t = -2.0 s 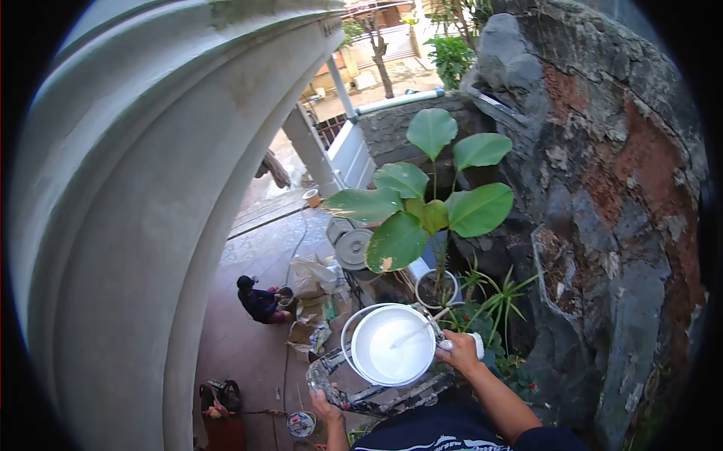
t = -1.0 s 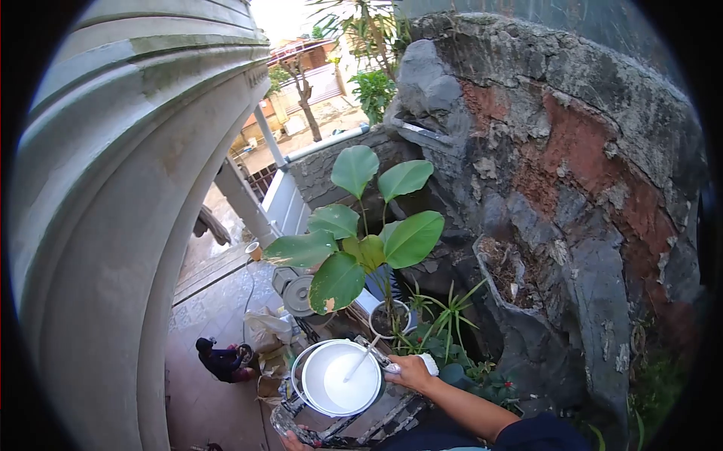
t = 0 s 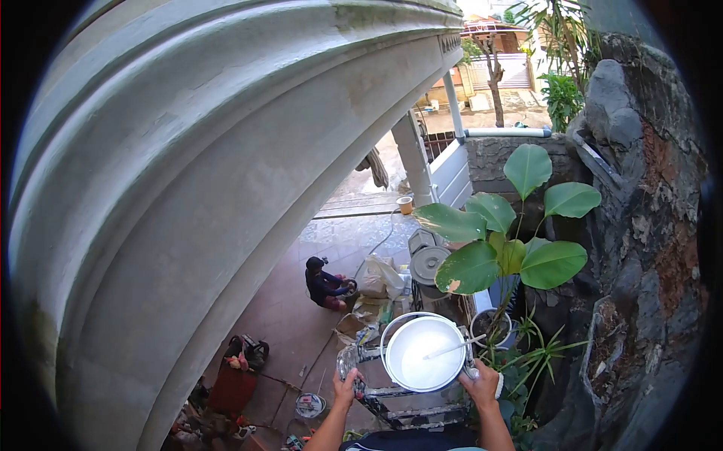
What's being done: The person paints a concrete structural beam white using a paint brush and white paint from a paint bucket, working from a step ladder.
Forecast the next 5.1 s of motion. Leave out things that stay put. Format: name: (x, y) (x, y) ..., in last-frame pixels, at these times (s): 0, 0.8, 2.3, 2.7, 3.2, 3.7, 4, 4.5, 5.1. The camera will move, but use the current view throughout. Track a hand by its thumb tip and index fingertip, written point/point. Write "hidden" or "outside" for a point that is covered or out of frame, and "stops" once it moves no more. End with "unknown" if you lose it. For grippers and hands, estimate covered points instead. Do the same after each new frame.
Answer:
white paint brush: (498, 384) (494, 386) (474, 372) (534, 388) (430, 353) (420, 346) (420, 345) (424, 343) (429, 341)
right hand: (461, 375)/(472, 365) (460, 372)/(470, 364) (459, 370)/(469, 358) (540, 375)/(537, 374) (431, 342)/(431, 344) (415, 325)/(425, 339) (411, 335)/(426, 341) (425, 334)/(428, 339) (424, 340)/(432, 338)

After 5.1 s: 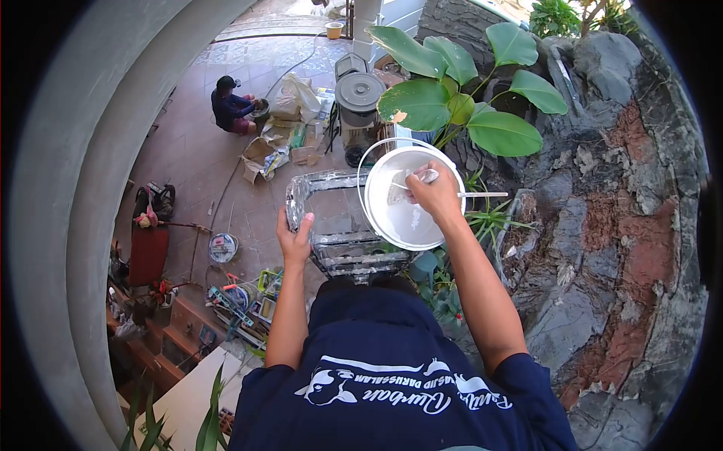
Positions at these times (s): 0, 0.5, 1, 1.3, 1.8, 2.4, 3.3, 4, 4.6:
white paint brush: (416, 180) (409, 188) (424, 193) (424, 197) (470, 212) (472, 216) (533, 171) hidden hidden
right hand: (411, 178)/(418, 177) (412, 181)/(418, 181) (448, 187)/(442, 186) (431, 195)/(426, 195) (486, 216)/(473, 213) (480, 225)/(479, 219) (554, 201)/(560, 196) unknown

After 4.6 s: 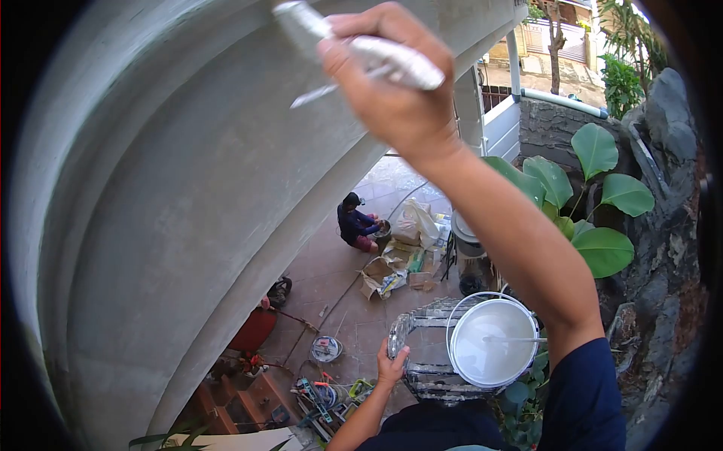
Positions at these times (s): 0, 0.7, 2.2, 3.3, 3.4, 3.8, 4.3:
white paint brush: (345, 47) (460, 8) (361, 47) (436, 9) (423, 23) (474, 21) (449, 44)
right hand: (329, 49)/(344, 42) (461, 1)/(466, 1) (367, 87)/(369, 80) (427, 10)/(429, 13) (415, 25)/(417, 25) (463, 14)/(464, 18) (446, 50)/(446, 46)

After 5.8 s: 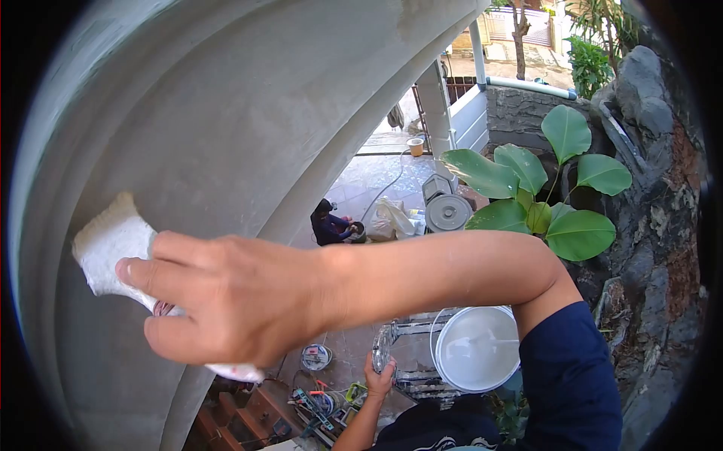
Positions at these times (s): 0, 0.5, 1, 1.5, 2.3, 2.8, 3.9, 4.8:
white paint brush: (141, 276) (409, 0) (96, 385) (379, 26) (292, 70) outside (106, 443) (104, 449)
left hand: (392, 362)/(386, 358) (392, 361)/(386, 354) (393, 361)/(386, 352) (393, 360)/(381, 347) stops
right hand: (181, 326)/(184, 312) outside/(407, 0) (135, 421)/(130, 412) (373, 26)/(376, 33) (294, 103)/(303, 92) outside outside outside

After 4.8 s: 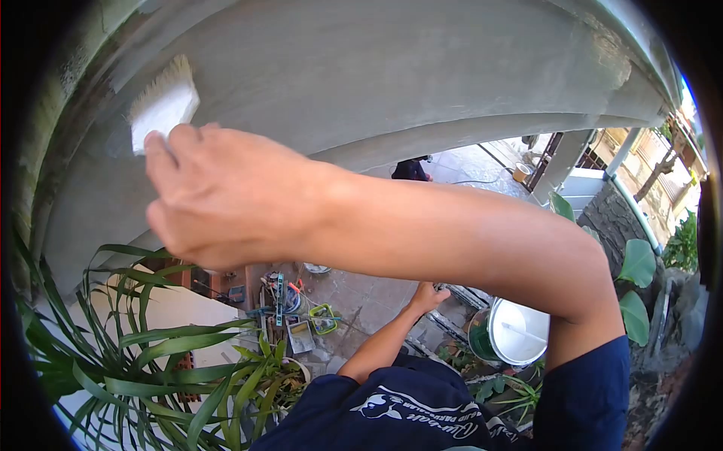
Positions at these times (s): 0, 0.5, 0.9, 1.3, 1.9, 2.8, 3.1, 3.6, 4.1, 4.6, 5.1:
white paint brush: (164, 122) (612, 84) (307, 158) (613, 111) (536, 93) (554, 96) (632, 111) (466, 39) (626, 92) (631, 78) (428, 47)
right hand: (196, 215)/(210, 192) (621, 84)/(612, 78) (317, 238)/(328, 217) (613, 116)/(608, 114) (531, 123)/(534, 120) (551, 121)/(551, 117) (639, 111)/(632, 111) (441, 106)/(458, 92) (637, 99)/(629, 95) (626, 74)/(627, 77) (396, 91)/(412, 77)

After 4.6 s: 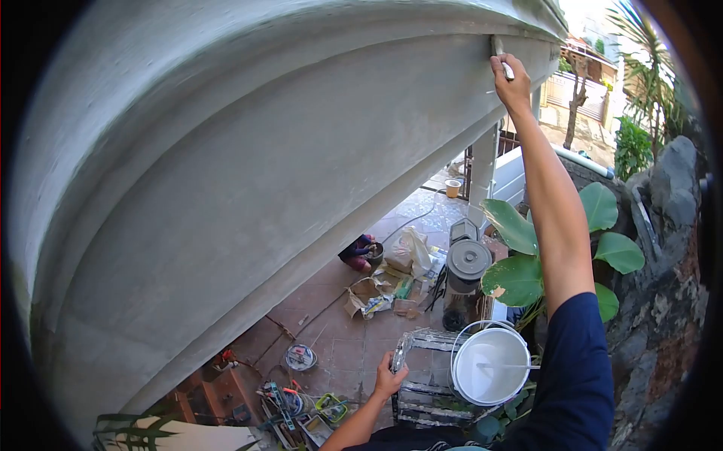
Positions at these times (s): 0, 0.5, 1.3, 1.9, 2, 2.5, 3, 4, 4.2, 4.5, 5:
white paint brush: (502, 56) (194, 269) (451, 137) (340, 222) (430, 177) (551, 341) (496, 369) (489, 360) (498, 362) (495, 360) (527, 357)
right hand: (493, 57)/(497, 58) (199, 317)/(201, 301) (442, 148)/(447, 151) (366, 244)/(367, 242) (447, 190)/(445, 191) (569, 351)/(564, 340) (491, 369)/(494, 369) (502, 353)/(496, 354) (513, 356)/(507, 354) (495, 372)/(497, 360) (526, 363)/(531, 357)

